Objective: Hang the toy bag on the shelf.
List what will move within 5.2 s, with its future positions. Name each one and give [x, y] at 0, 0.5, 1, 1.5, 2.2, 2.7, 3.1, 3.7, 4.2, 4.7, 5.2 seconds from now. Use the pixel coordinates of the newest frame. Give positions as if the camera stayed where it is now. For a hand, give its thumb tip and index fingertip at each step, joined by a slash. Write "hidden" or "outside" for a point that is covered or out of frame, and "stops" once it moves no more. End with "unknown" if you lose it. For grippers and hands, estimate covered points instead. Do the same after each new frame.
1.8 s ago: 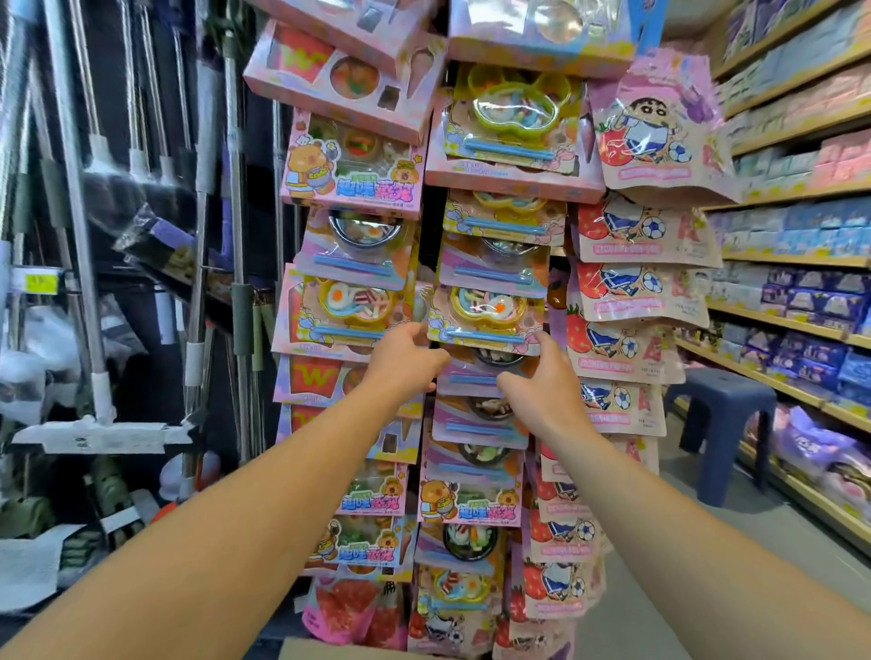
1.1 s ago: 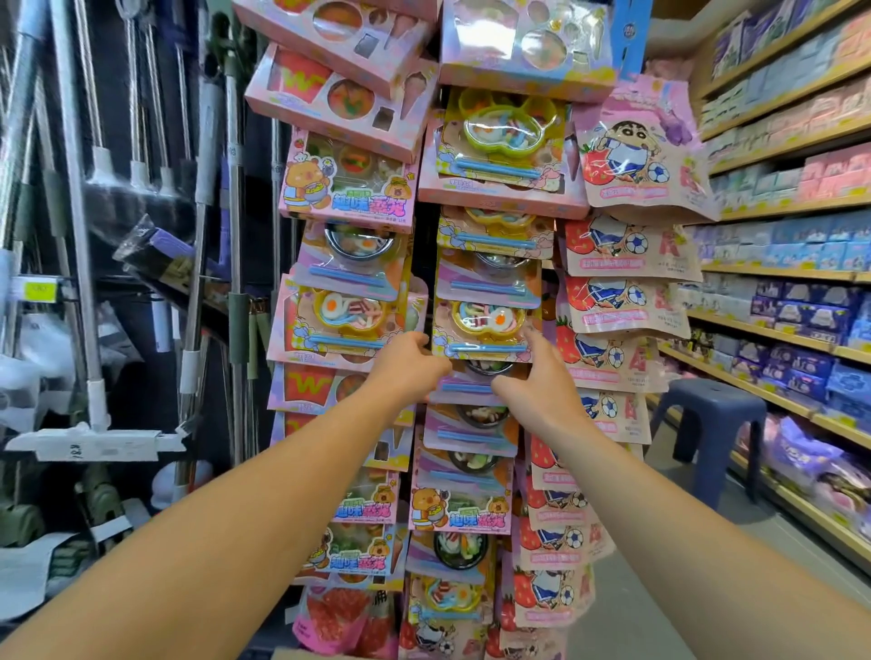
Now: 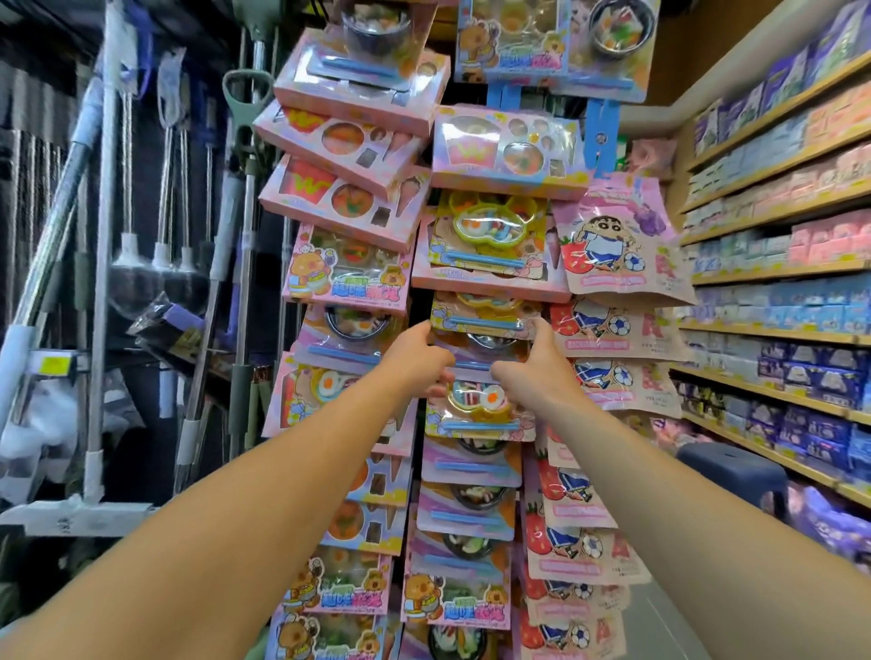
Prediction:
pink fries toy box: [340, 142] [340, 142] [340, 142] [340, 142] [340, 142] [340, 142] [338, 134] [334, 122] [349, 118] [351, 122] [346, 116]
left hand: [447, 359]/[456, 326] [440, 310]/[418, 279] [436, 284]/[426, 265] [457, 167]/[421, 169] [459, 158]/[452, 164] [361, 90]/[360, 95] [269, 100]/[286, 109] [282, 109]/[279, 124] [286, 137]/[286, 143] [291, 140]/[283, 147] [294, 169]/[297, 159]
right hand: [491, 370]/[529, 313] [512, 332]/[542, 283] [503, 303]/[533, 274] [543, 177]/[578, 174] [553, 158]/[562, 181] [469, 98]/[479, 99] [361, 137]/[389, 165] [351, 139]/[375, 142] [362, 99]/[411, 129] [374, 154]/[394, 147] [339, 180]/[383, 193]

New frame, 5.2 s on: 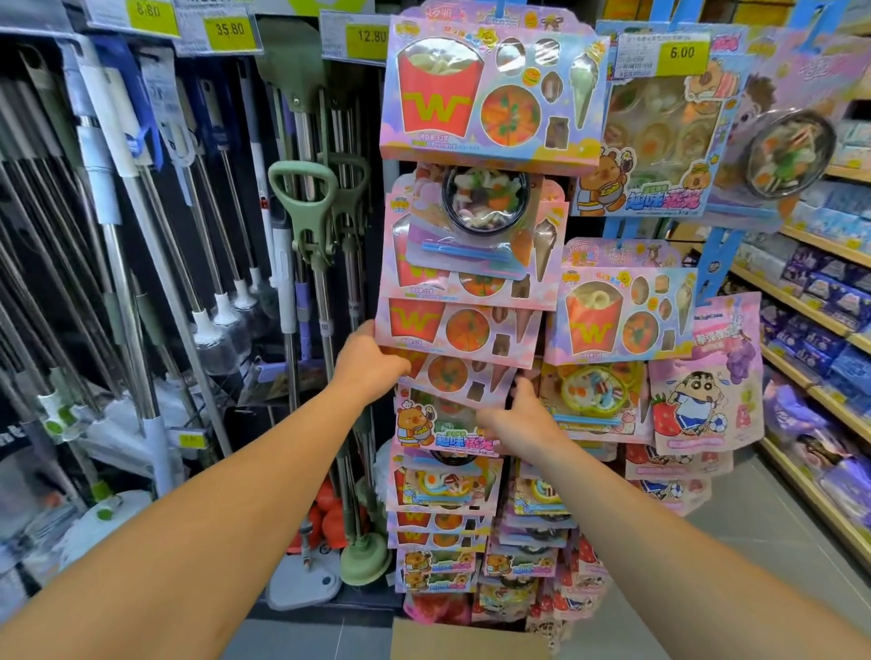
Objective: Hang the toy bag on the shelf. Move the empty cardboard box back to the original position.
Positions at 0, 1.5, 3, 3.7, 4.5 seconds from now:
open cardboard box: [470, 642] [470, 642] [470, 642] [470, 642] outside
left hand: [406, 367]/[399, 335] [402, 360]/[388, 331] [419, 475]/[405, 444] outside outside
right hand: [463, 410]/[492, 382] [495, 381]/[532, 337] [475, 485]/[496, 450] outside outside

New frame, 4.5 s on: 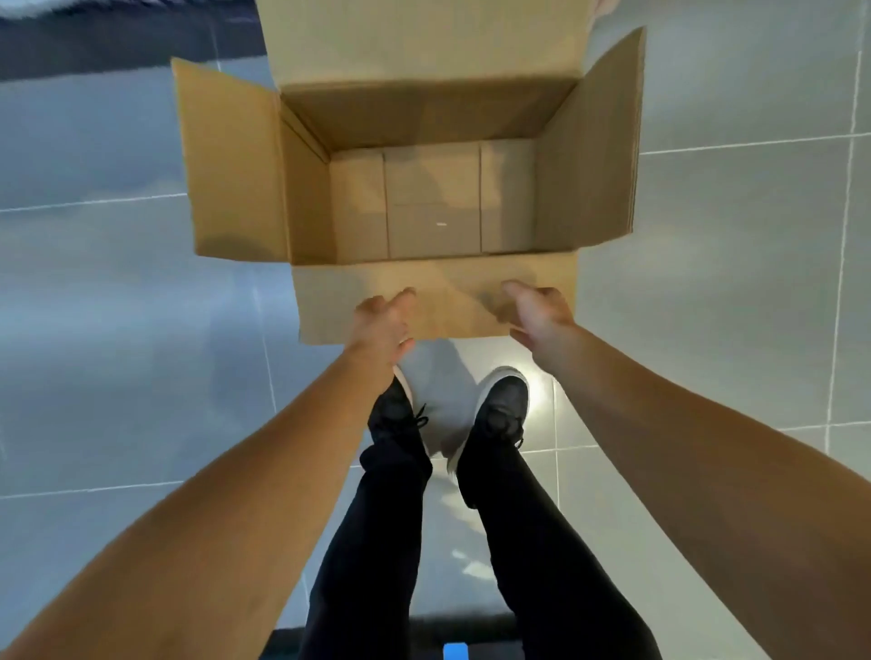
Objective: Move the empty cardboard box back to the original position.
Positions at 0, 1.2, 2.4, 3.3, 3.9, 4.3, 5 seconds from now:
open cardboard box: [429, 191] hidden hidden hidden hidden hidden outside
left hand: [416, 293]/[405, 304] [423, 393]/[397, 383] unknown
right hand: [496, 283]/[511, 299] [693, 458]/[689, 469] unknown

